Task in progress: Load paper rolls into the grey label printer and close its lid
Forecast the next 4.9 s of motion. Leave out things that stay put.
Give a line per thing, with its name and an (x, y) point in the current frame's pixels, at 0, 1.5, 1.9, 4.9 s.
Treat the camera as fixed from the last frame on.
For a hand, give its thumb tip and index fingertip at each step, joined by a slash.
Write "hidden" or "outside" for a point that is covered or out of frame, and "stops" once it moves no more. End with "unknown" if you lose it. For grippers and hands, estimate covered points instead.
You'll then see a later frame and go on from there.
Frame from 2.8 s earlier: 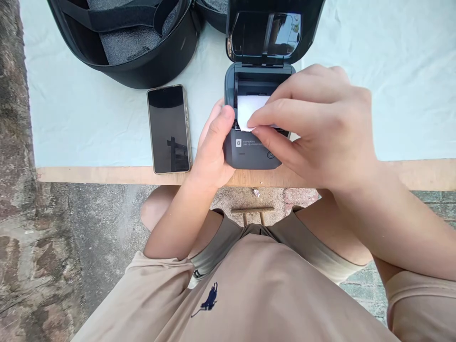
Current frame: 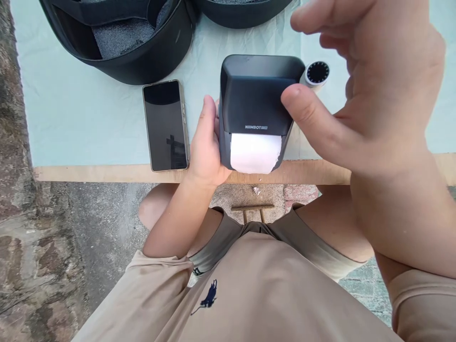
white paper roll with narrow core: (255, 150) (265, 106) (273, 106) (346, 85)
white paper roll with wide black core: (315, 76) hidden hidden (297, 81)
left hand: (200, 80)/(249, 90) (224, 107)/(248, 107) (233, 105)/(252, 103) (232, 101)/(251, 99)
right hand: (298, 85)/(293, 36) (283, 110)/(278, 95) (278, 114)/(270, 79) (278, 101)/(288, 57)

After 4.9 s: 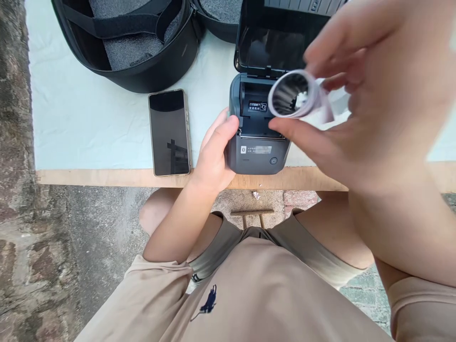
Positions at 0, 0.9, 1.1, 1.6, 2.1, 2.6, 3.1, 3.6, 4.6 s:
white paper roll with wide black core: (296, 95) (263, 110) (259, 115) (256, 117) (260, 121) (257, 119) (260, 123) (259, 158) (257, 162)
left hand: (235, 112)/(253, 110) (241, 113)/(255, 110) (229, 108)/(250, 115) (250, 129)/(245, 109) (261, 138)/(248, 110) (254, 131)/(244, 109) (260, 133)/(251, 113) (255, 130)/(249, 109) (210, 95)/(256, 105)
right hand: (278, 112)/(287, 74) (278, 103)/(271, 121) (275, 105)/(269, 126) (268, 120)/(273, 105) (274, 118)/(284, 83) (257, 143)/(271, 78) (289, 98)/(276, 65) (266, 131)/(266, 78) (265, 152)/(256, 93)

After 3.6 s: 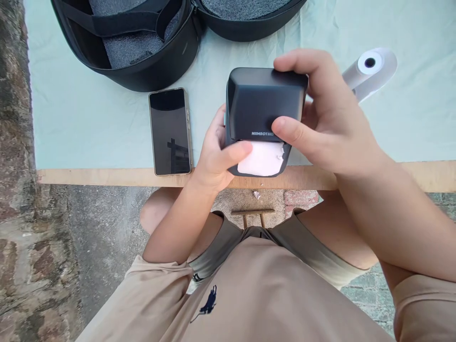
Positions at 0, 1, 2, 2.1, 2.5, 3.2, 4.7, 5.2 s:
white paper roll with narrow core: (363, 71) (363, 71) (363, 71) (363, 71) (363, 71) hidden (360, 73) (387, 29)
white paper roll with wide black core: (261, 158) (259, 161) (268, 114) (268, 114) (268, 119) (383, 42) (305, 95) (305, 95)
left hand: (257, 129)/(251, 108) (212, 93)/(257, 104) (238, 105)/(262, 110) (238, 106)/(262, 110) (247, 111)/(260, 111) (216, 100)/(257, 103) (225, 106)/(256, 110) (220, 104)/(255, 112)
right hand: (268, 130)/(268, 75) (268, 151)/(259, 90) unknown

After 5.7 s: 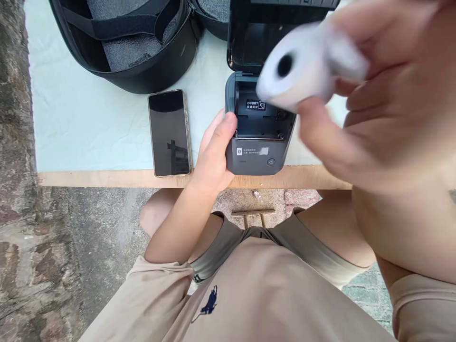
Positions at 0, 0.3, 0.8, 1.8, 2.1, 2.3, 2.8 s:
white paper roll with narrow core: (316, 72) (280, 95) (267, 111) (257, 117) (256, 118) (258, 119) (266, 124)
left hand: (227, 106)/(254, 108) (239, 108)/(254, 111) (242, 111)/(256, 111) (249, 121)/(249, 109) (252, 123)/(247, 110) (255, 128)/(246, 109) (265, 139)/(250, 109)

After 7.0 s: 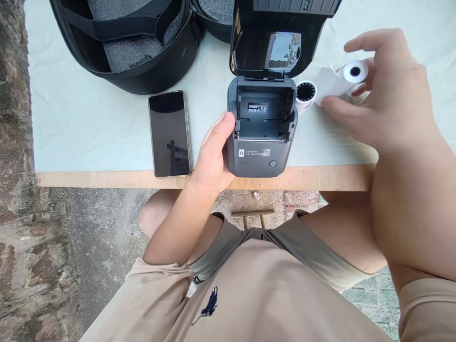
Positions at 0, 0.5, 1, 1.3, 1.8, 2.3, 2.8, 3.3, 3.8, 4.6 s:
white paper roll with narrow core: (347, 79) (338, 87) (327, 96) stops
white paper roll with wide black core: (305, 95) (312, 95) (395, 38) (385, 49) (374, 66) (319, 65) (271, 115) (254, 124) (256, 123) (268, 130)
left hand: (227, 110)/(258, 115) (216, 108)/(253, 117) (216, 109)/(252, 116) (218, 110)/(255, 115) (222, 110)/(256, 114) (227, 107)/(255, 117) (239, 111)/(257, 115) (229, 111)/(249, 116) (253, 129)/(247, 114) (259, 158)/(248, 111)
right hand: (322, 107)/(343, 47) (288, 114)/(288, 90) (408, 15)/(378, 4) (379, 42)/(327, 16) (324, 80)/(334, 35) (302, 114)/outside (282, 120)/(274, 113) (260, 137)/(257, 143) (265, 138)/(261, 121) unknown

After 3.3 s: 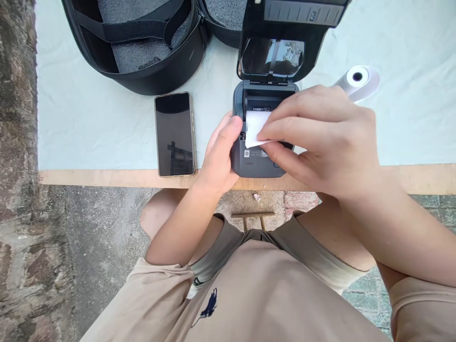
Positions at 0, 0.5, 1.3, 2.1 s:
white paper roll with wide black core: (259, 125) (261, 124) (272, 131) (259, 169)
left hand: (236, 112)/(255, 117) (259, 130)/(252, 115) (264, 158)/(253, 112) (251, 130)/(256, 113)
right hand: (265, 137)/(261, 144) (270, 139)/(267, 122) unknown

